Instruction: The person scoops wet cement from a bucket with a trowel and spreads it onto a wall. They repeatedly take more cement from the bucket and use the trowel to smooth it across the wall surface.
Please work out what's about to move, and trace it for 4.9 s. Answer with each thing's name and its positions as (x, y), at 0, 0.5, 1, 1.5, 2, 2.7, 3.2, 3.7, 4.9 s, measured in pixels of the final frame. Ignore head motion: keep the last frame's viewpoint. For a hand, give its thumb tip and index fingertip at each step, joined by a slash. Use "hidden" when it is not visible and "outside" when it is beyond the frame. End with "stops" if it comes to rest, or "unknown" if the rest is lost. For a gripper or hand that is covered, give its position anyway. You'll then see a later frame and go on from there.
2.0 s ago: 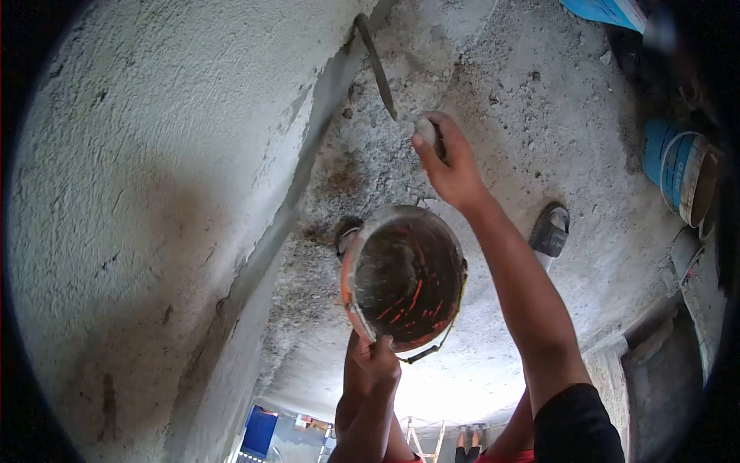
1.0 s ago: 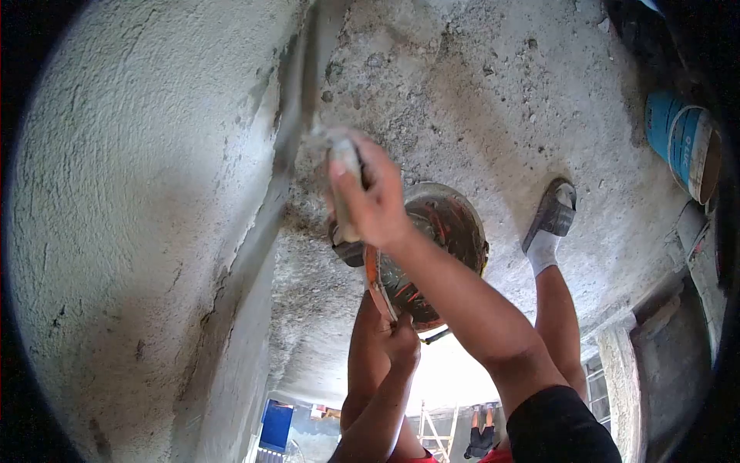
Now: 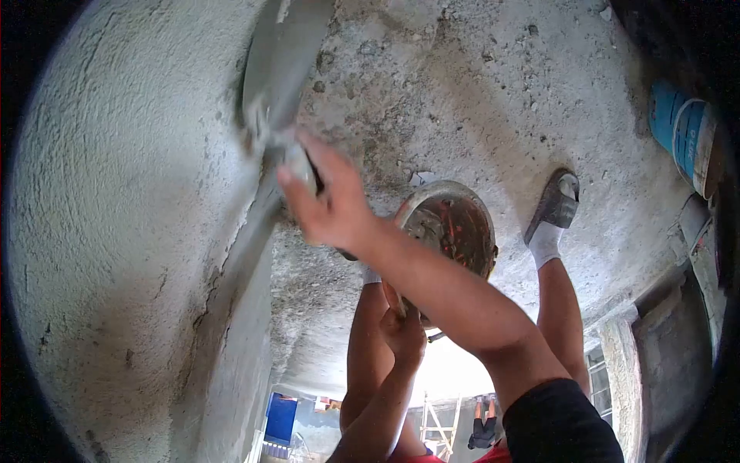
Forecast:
orange cement bucket: (442, 243) (440, 243) (437, 250) (423, 265) (423, 262) (451, 243) (458, 253) (594, 281) (647, 232)
metal trowel with wooden handle: (264, 106) (249, 126) (276, 74) (309, 25) (295, 32) (312, 173) (623, 251) (619, 298) (654, 273)
left hand: (413, 308)/(415, 307) (419, 306)/(420, 311) (415, 304)/(415, 312) (414, 304)/(415, 304) (416, 301)/(417, 311) (412, 302)/(411, 294) (432, 313)/(432, 296) (530, 374)/(539, 365) (555, 393)/(544, 409)
right hand: (290, 172)/(284, 142) (276, 188)/(274, 153) (296, 131)/(299, 104) (317, 57)/(310, 60) (295, 80)/(299, 64) (370, 232)/(359, 194) (623, 289)/(617, 288) (651, 317)/(652, 285) (680, 307)/(664, 301)

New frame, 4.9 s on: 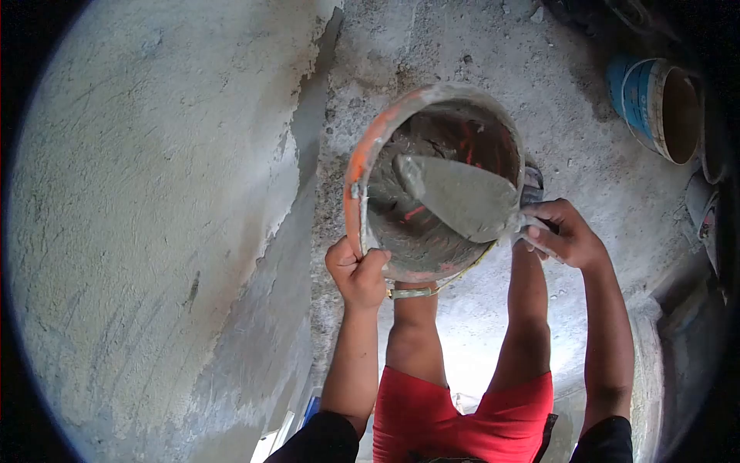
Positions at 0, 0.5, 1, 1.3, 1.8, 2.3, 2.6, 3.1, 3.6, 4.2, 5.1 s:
orange cement bucket: (434, 179) (362, 179) (412, 197) (419, 188) (414, 182) (421, 188) (422, 177) (422, 186) (425, 161) (406, 169) (398, 163)
metal trowel with wooden handle: (480, 206) (465, 181) (366, 55) (359, 39) (336, 60) (320, 47) (340, 48) (344, 56) (347, 160) (448, 166) (413, 190)
left hand: (380, 250)/(374, 256) (343, 249)/(337, 240) (401, 242)/(392, 235) (417, 229)/(409, 216) (412, 224)/(400, 213) (420, 227)/(412, 217) (418, 220)/(409, 209) (417, 225)/(411, 216) (407, 210)/(404, 202) (395, 219)/(393, 225) (382, 222)/(378, 207)
right hand: (526, 230)/(520, 231) (507, 224)/(498, 234) (383, 84)/(385, 86) (371, 67)/(378, 61) (344, 93)/(349, 80) (329, 82)/(338, 65) (347, 73)/(356, 59) (352, 84)/(358, 73) (362, 183)/(362, 152) (487, 162)/(480, 151) (444, 183)/(442, 188)

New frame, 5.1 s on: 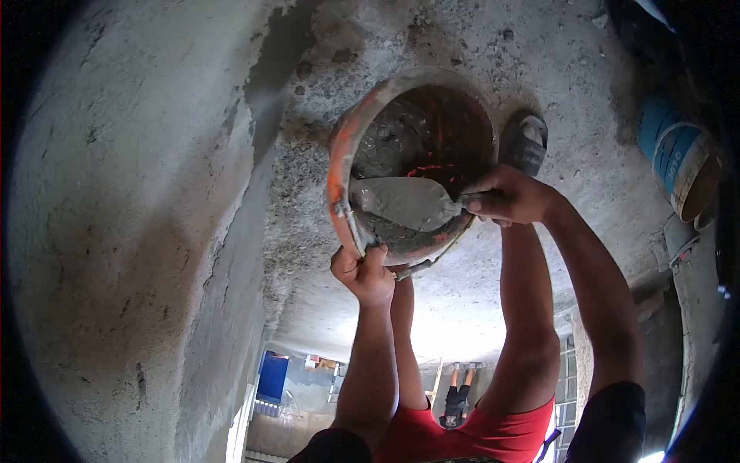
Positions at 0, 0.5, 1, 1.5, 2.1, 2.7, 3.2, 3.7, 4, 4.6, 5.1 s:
orange cement bucket: (412, 166) (362, 154) (355, 152) (362, 154) (376, 173) (381, 176) (389, 176) (392, 179) (411, 163) stops
metal trowel with wooden handle: (425, 205) (430, 151) (423, 197) (441, 63) (300, 3) outside outside outside (270, 40) (261, 15) (272, 6)
left hand: (381, 251)/(376, 228) (350, 245)/(319, 211) (341, 248)/(311, 217) (345, 240)/(325, 219) (360, 238)/(340, 217) (370, 241)/(349, 217) (376, 237)/(358, 216) (381, 237)/(368, 217) (386, 233)/(372, 213) (384, 234)/(370, 215) (381, 228)/(369, 210)
right hand: (472, 207)/(463, 207) (486, 181)/(463, 164) (482, 200)/(474, 192) (485, 120)/(470, 109) (311, 46)/(328, 25) (305, 13)/(320, 5) (311, 37)/(322, 33) (345, 13)/(355, 25) (286, 93)/(294, 86) (296, 85)/(306, 53) (280, 83)/(291, 57)

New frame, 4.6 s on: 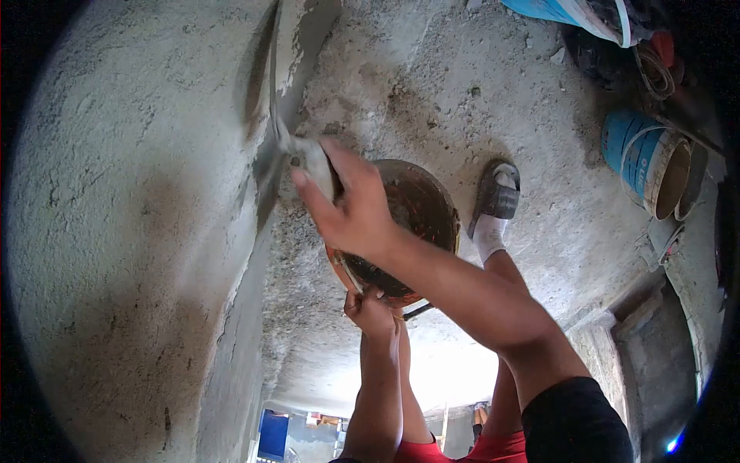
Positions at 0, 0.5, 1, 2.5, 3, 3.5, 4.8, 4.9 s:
orange cement bucket: (399, 226) (397, 223) (400, 228) (367, 212) (372, 236) (387, 248) (396, 241) (396, 238)
metal trowel with wooden handle: (275, 110) (282, 99) (446, 250) (445, 217) (350, 67) (332, 103) (341, 91) (328, 60)
left hand: (380, 289)/(367, 273) (377, 284)/(366, 269) (383, 295)/(376, 281) (352, 307)/(311, 268) (359, 300)/(346, 286) (377, 292)/(368, 283) (385, 290)/(376, 280) (386, 292)/(377, 281)
right hand: (307, 173)/(312, 145) (293, 170)/(299, 146) (497, 267)/(486, 239) (499, 258)/(472, 239) (374, 115)/(367, 113) (342, 162)/(346, 152) (349, 136)/(352, 133) (339, 98)/(342, 99)

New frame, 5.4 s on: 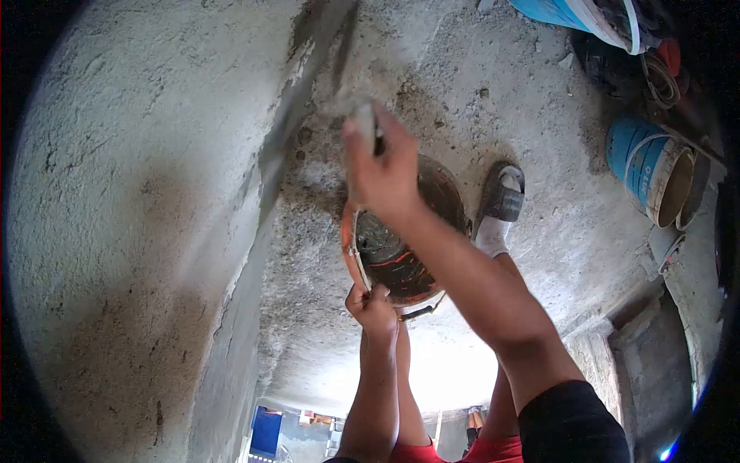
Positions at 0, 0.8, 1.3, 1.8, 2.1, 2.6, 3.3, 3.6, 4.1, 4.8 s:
orange cement bucket: (400, 237) (405, 234) (408, 230) (413, 226) (433, 206) (430, 201) (459, 203) (454, 201) (427, 197) (388, 223)
metal trowel with wooden handle: (339, 83) (324, 31) (324, 36) (344, 24) (320, 181) (476, 205) (455, 224) (471, 227) (480, 232) (377, 79)
left hand: (385, 290)/(378, 274) (393, 286)/(387, 274) (395, 283)/(388, 270) (400, 276)/(395, 261) (395, 256)/(393, 249) (397, 264)/(399, 265) (414, 281)/(414, 283) (405, 282)/(401, 287) (382, 285)/(378, 287) (368, 285)/(363, 283)
right hand: (348, 129)/(356, 111) (317, 65)/(326, 62) (318, 83)/(327, 74) (348, 71)/(354, 64) (372, 240)/(366, 200) (523, 218)/(521, 207) (494, 227)/(491, 218) (513, 234)/(517, 242) (525, 249)/(522, 248) (394, 125)/(395, 112)

